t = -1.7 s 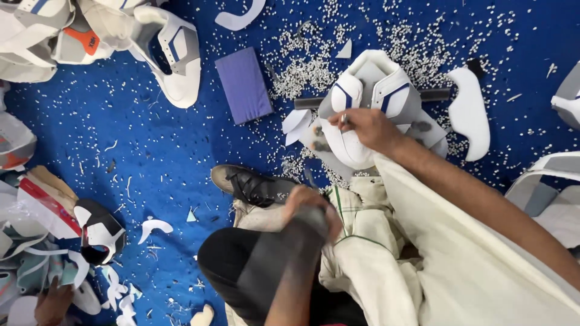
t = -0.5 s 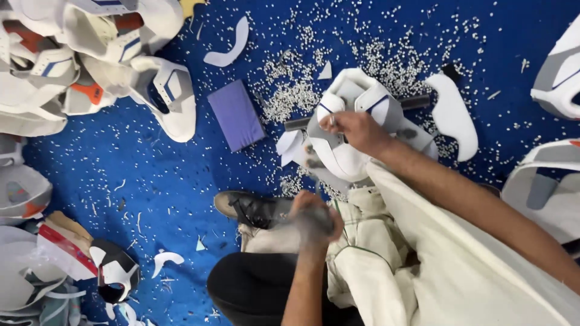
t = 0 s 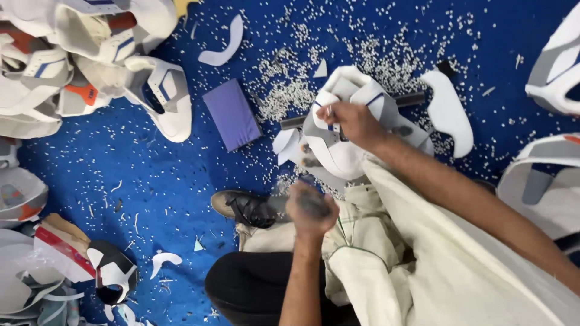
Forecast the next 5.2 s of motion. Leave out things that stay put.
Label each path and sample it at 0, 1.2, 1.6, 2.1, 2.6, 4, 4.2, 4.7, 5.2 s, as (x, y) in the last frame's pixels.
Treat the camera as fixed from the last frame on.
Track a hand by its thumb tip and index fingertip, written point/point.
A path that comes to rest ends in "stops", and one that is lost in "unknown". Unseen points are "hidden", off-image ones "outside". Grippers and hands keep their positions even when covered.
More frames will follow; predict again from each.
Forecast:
flat metal striking bar with wrapped handle: (304, 206) (297, 171) (310, 202) (310, 202) hidden (305, 195) (303, 199) (245, 250) (299, 173)
thin metal hole punch: (331, 113) (338, 91) (445, 78) outside (358, 126) (354, 102) (345, 111) (341, 126) (346, 106)
white and grey shoe upper with blue stripes: (556, 65) (556, 65) (556, 65) (566, 34) (334, 147) (334, 118) stops
left hand: (330, 198)/(309, 190) (319, 209)/(301, 198) (298, 176)/(276, 159) (255, 90)/(241, 83) (321, 153)/(312, 128) (319, 221)/(297, 195) (316, 232)/(293, 212) (319, 251)/(271, 223) (324, 210)/(306, 205)
right hand: (331, 113)/(324, 112) (337, 94)/(332, 96) (441, 87)/(433, 78) (559, 76)/(570, 65) (361, 133)/(348, 118) (348, 110)/(345, 110) (341, 117)/(339, 119) (339, 134)/(329, 127) (343, 104)/(340, 109)

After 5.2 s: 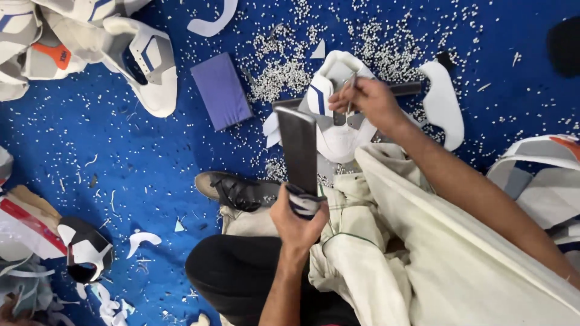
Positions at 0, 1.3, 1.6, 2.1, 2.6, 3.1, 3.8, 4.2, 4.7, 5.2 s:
flat metal striking bar with wrapped handle: (300, 161) (308, 169) (325, 147) (333, 126) (248, 195) (295, 147) (282, 227) (254, 213) (270, 174) (278, 165)
thin metal hole punch: (351, 94) (353, 87) (358, 95) (355, 82) (352, 68) (386, 46) (324, 121) (331, 97) (329, 84) (330, 80)
left hand: (324, 201)/(306, 195) (333, 189)/(312, 179) (336, 184)/(319, 178) (333, 174)/(317, 167) (324, 215)/(286, 202) (319, 188)/(304, 180) (317, 208)/(305, 200) (319, 217)/(290, 205) (316, 204)/(294, 197) (320, 195)/(301, 187)
right hand: (349, 91)/(345, 97) (350, 86)/(345, 91) (352, 87)/(345, 91) (353, 91)/(341, 83) (352, 67)/(346, 74) (377, 46)/(370, 52) (329, 119)/(319, 119) (329, 99)/(325, 100) (327, 85)/(324, 87) (327, 84)/(325, 87)

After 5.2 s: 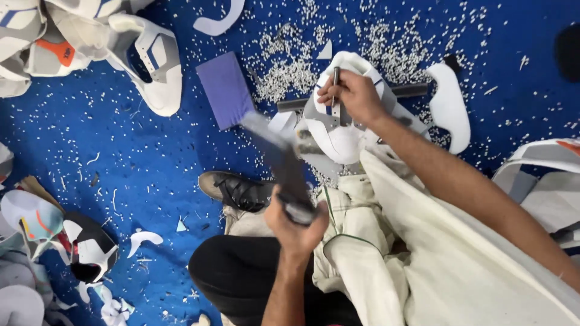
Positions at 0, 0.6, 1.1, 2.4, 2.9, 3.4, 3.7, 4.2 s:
flat metal striking bar with wrapped handle: (282, 168) (260, 243) (214, 273) (293, 213) (293, 213) (293, 213) (293, 213) (289, 210)
thin metal hole punch: (335, 86) (337, 83) (340, 71) hidden hidden hidden hidden (344, 114)
white and grey shoe upper with blue stripes: (541, 181) (541, 181) (541, 181) (550, 80) (336, 83) (333, 108) (334, 112) (341, 115)
left hand: (323, 199)/(304, 190) (325, 202)/(300, 192) (319, 215)/(284, 199) (290, 80)/(287, 59) (293, 94)/(287, 67) (326, 166)/(332, 141) (339, 176)/(337, 157) (299, 243)/(277, 210)
right hand: (332, 90)/(330, 93) (335, 87)/(329, 87) (334, 71)/(333, 75) (470, 155)/(462, 143) (364, 71)/(393, 17) (370, 153)/(354, 128) (371, 143)/(352, 127) (338, 117)/(338, 117)

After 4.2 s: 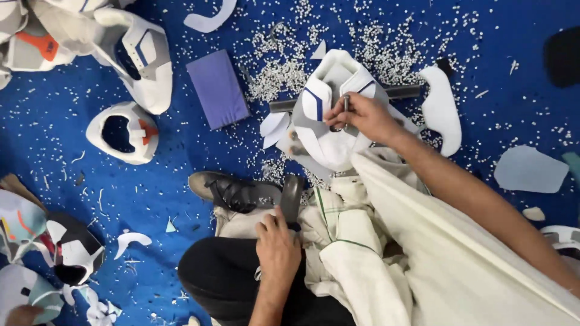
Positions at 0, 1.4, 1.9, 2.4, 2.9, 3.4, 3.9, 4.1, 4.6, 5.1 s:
flat metal striking bar with wrapped handle: (289, 206) (239, 290) (280, 189) (290, 176) (304, 164) (312, 149) (333, 153) (303, 164) (269, 301) (230, 218)
thin metal hole punch: (346, 109) (352, 100) (349, 88) (349, 85) (353, 78) (363, 68) (366, 96) (370, 66) (327, 116) (330, 96)
left hand: (299, 240)/(276, 208) (330, 233)/(299, 222) (334, 210)/(304, 197) (334, 200)/(312, 195) (337, 199)/(312, 192) (335, 192)/(316, 187) (344, 193)/(327, 183) (325, 201)/(308, 196) (324, 261)/(292, 244) (308, 231)/(276, 215)
right hand: (340, 112)/(340, 112) (347, 106)/(342, 105) (344, 91)/(339, 95) (346, 85)/(343, 88) (351, 72)/(344, 76) (364, 61)/(358, 68) (363, 95)/(356, 90) (367, 65)/(361, 67) (327, 119)/(319, 120) (327, 100)/(322, 101)

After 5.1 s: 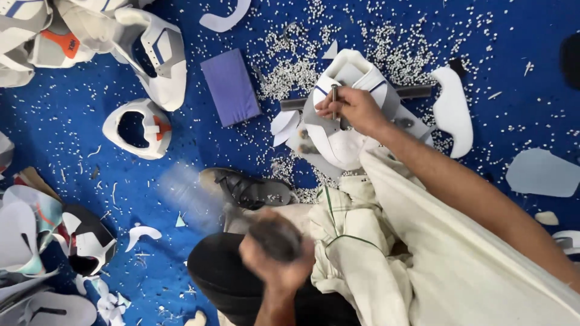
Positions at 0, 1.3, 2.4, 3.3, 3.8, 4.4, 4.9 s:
flat metal striking bar with wrapped handle: (236, 217) (322, 156) (323, 137) (299, 211) stops
white and grey shoe upper with blue stripes: (351, 109) (351, 109) (351, 109) outside hidden hidden hidden
white and grey shoe upper with blue stripes: hidden hidden hidden outside outside (332, 138) (349, 114)
left hand: (311, 232)/(280, 216) (331, 187)/(309, 179) (331, 188)/(310, 171) (239, 40)/(227, 32) (307, 157)/(307, 146) (309, 136)/(308, 118) (328, 168)/(343, 150)
right hand: (332, 105)/(327, 106) (338, 115)/(325, 114) (328, 109)/(324, 101) (575, 120)/(579, 101) unknown

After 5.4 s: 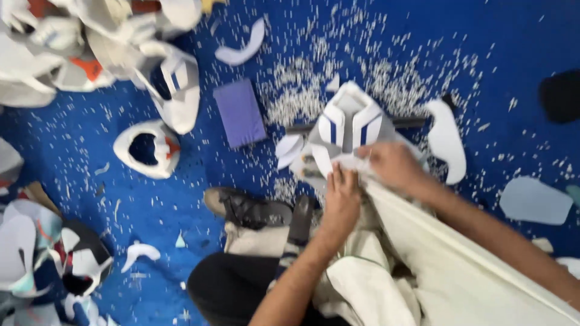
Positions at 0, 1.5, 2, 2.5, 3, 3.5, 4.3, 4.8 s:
flat metal striking bar with wrapped handle: (298, 231) (306, 186) (292, 247) (301, 245) (296, 255) (288, 272) (340, 154) (257, 216)
thin metal hole punch: hidden (361, 125) (352, 144) (357, 135) (360, 124) (365, 111) (344, 122) (332, 130)
left hand: (355, 198)/(354, 185) (331, 224)/(315, 219) (345, 227)/(326, 218) (346, 220)/(326, 208) (345, 220)/(325, 204) (348, 224)/(323, 212) (347, 200)/(330, 191) (319, 248)/(296, 239)
right hand: (370, 160)/(359, 150) (355, 125)/(351, 130) (355, 143)/(346, 142) (357, 135)/(349, 136) (359, 125)/(354, 127) (360, 113)/(357, 115) (362, 115)/(358, 107) (328, 134)/(324, 136)

